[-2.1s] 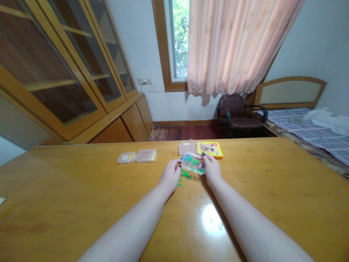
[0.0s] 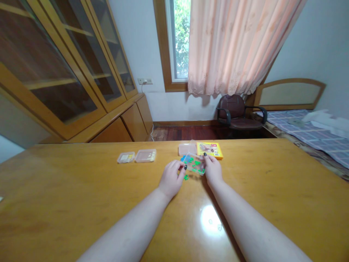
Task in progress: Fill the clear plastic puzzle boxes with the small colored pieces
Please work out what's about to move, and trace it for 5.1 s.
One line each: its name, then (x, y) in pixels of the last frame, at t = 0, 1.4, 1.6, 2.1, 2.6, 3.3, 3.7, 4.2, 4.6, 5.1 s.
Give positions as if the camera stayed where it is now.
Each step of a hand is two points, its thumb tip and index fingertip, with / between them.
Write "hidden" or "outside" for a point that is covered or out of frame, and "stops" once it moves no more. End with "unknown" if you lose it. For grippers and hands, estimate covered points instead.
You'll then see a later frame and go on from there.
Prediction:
left hand: (185, 169)/(186, 169) (187, 176)/(188, 176) (187, 176)/(188, 176) (189, 176)/(191, 176) (189, 173)/(193, 173) (191, 174)/(193, 173) (183, 168)/(185, 166) (180, 170)/(179, 166) (187, 177)/(186, 174) (182, 173)/(182, 173)
right hand: (204, 155)/(202, 160) (204, 155)/(202, 160) (204, 155)/(202, 159) (205, 155)/(203, 161) (203, 155)/(201, 160) (198, 158)/(199, 164) (202, 156)/(201, 160) (206, 155)/(205, 159) stops

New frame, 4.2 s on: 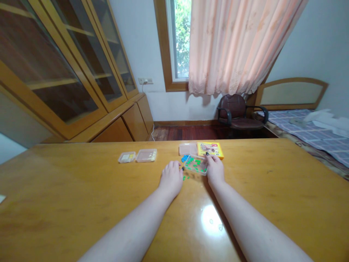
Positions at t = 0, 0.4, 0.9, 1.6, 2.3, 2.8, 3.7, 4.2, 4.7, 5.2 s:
left hand: (180, 170)/(180, 166) (188, 177)/(186, 174) (183, 172)/(183, 173) (187, 169)/(188, 164) (186, 177)/(183, 174) (183, 175)/(182, 174) (184, 173)/(182, 173) (182, 171)/(182, 172) (182, 167)/(183, 168) (188, 172)/(191, 170)
right hand: (206, 154)/(205, 159) (208, 154)/(205, 158) (207, 155)/(206, 158) (199, 158)/(200, 162) (206, 155)/(204, 158) stops

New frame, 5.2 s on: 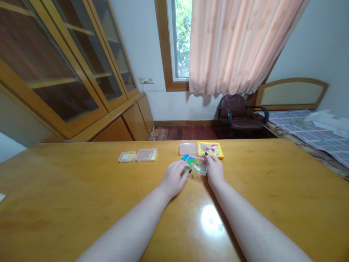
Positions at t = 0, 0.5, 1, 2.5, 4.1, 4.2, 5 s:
clear plastic hinged box with green pieces: (197, 165) (197, 164) (199, 162) (199, 163) (202, 160) (202, 161) (198, 163)
left hand: (188, 172)/(191, 169) (179, 165)/(181, 163) (183, 173)/(184, 173) (187, 171)/(188, 169) (188, 179)/(191, 178) (186, 178)/(189, 177) (188, 176)/(186, 176)
right hand: (205, 155)/(204, 159) (206, 155)/(205, 159) (210, 155)/(209, 155) (210, 155)/(208, 156) (212, 153)/(210, 153) (212, 153)/(210, 154) (209, 154)/(208, 157)

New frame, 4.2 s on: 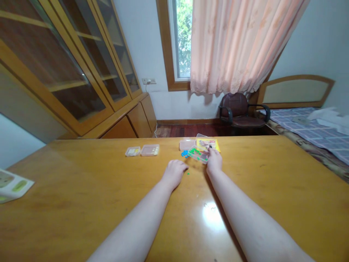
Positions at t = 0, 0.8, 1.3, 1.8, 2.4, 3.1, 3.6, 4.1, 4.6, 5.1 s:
clear plastic hinged box with green pieces: (200, 155) (196, 157) (197, 156) (196, 156) (192, 164) (195, 157) (195, 157) (195, 157) (195, 157) (191, 163)
small green puzzle pieces: (181, 175) (181, 175) hidden hidden hidden hidden (184, 170) (184, 168) (183, 172) (180, 173)
left hand: (186, 170)/(188, 169) (187, 167)/(185, 167) (190, 173)/(188, 172) (190, 172)/(187, 171) (186, 165)/(186, 165) (195, 178)/(187, 165) (185, 167)/(187, 163) (188, 170)/(183, 168) (184, 166)/(182, 168) (178, 157)/(180, 158)
right hand: (209, 148)/(207, 149) (206, 149)/(205, 152) (206, 149)/(205, 151) (206, 149)/(205, 151) (198, 151)/(199, 156) (205, 149)/(205, 153) (205, 149)/(204, 151) (205, 149)/(204, 152) (205, 149)/(204, 151) (198, 151)/(199, 156)

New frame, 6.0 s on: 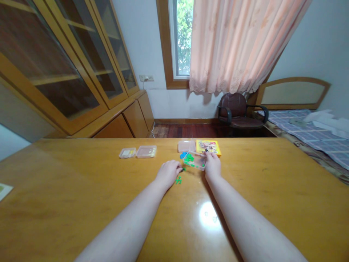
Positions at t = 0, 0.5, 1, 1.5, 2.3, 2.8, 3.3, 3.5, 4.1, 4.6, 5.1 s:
clear plastic hinged box with green pieces: (195, 160) (191, 165) (195, 160) (194, 161) (195, 160) (195, 160) (190, 166) (195, 160) (196, 159) (196, 160) (190, 167)
left hand: (182, 170)/(180, 170) (177, 160)/(179, 159) (181, 171)/(179, 169) (178, 162)/(177, 164) (182, 171)/(182, 169) (182, 169)/(181, 169) (179, 162)/(182, 157) (178, 161)/(180, 158) (184, 172)/(185, 172) (183, 168)/(182, 169) (179, 162)/(181, 157)
right hand: (206, 152)/(204, 154) (200, 153)/(200, 157) (206, 152)/(204, 154) (204, 152)/(203, 155) (205, 152)/(204, 154) (205, 152)/(204, 156) (198, 154)/(198, 158) (206, 151)/(204, 154) (206, 152)/(205, 154) (206, 152)/(205, 154) (197, 154)/(198, 158)

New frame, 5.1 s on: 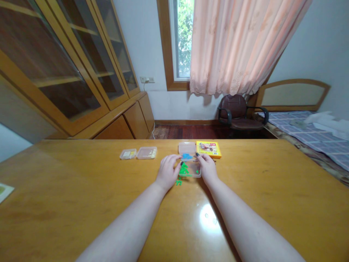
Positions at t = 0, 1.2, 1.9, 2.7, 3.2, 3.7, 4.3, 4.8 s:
clear plastic hinged box with green pieces: (190, 168) (194, 162) (192, 166) (195, 162) stops
left hand: (180, 163)/(181, 159) (179, 172)/(179, 172) (183, 167)/(183, 157) (187, 178)/(189, 170) (187, 175)/(186, 176) (177, 163)/(179, 162) (179, 167)/(180, 167) (182, 172)/(181, 171)
right hand: (198, 155)/(198, 160) (205, 154)/(203, 157) (200, 154)/(199, 158) (205, 154)/(203, 155) stops

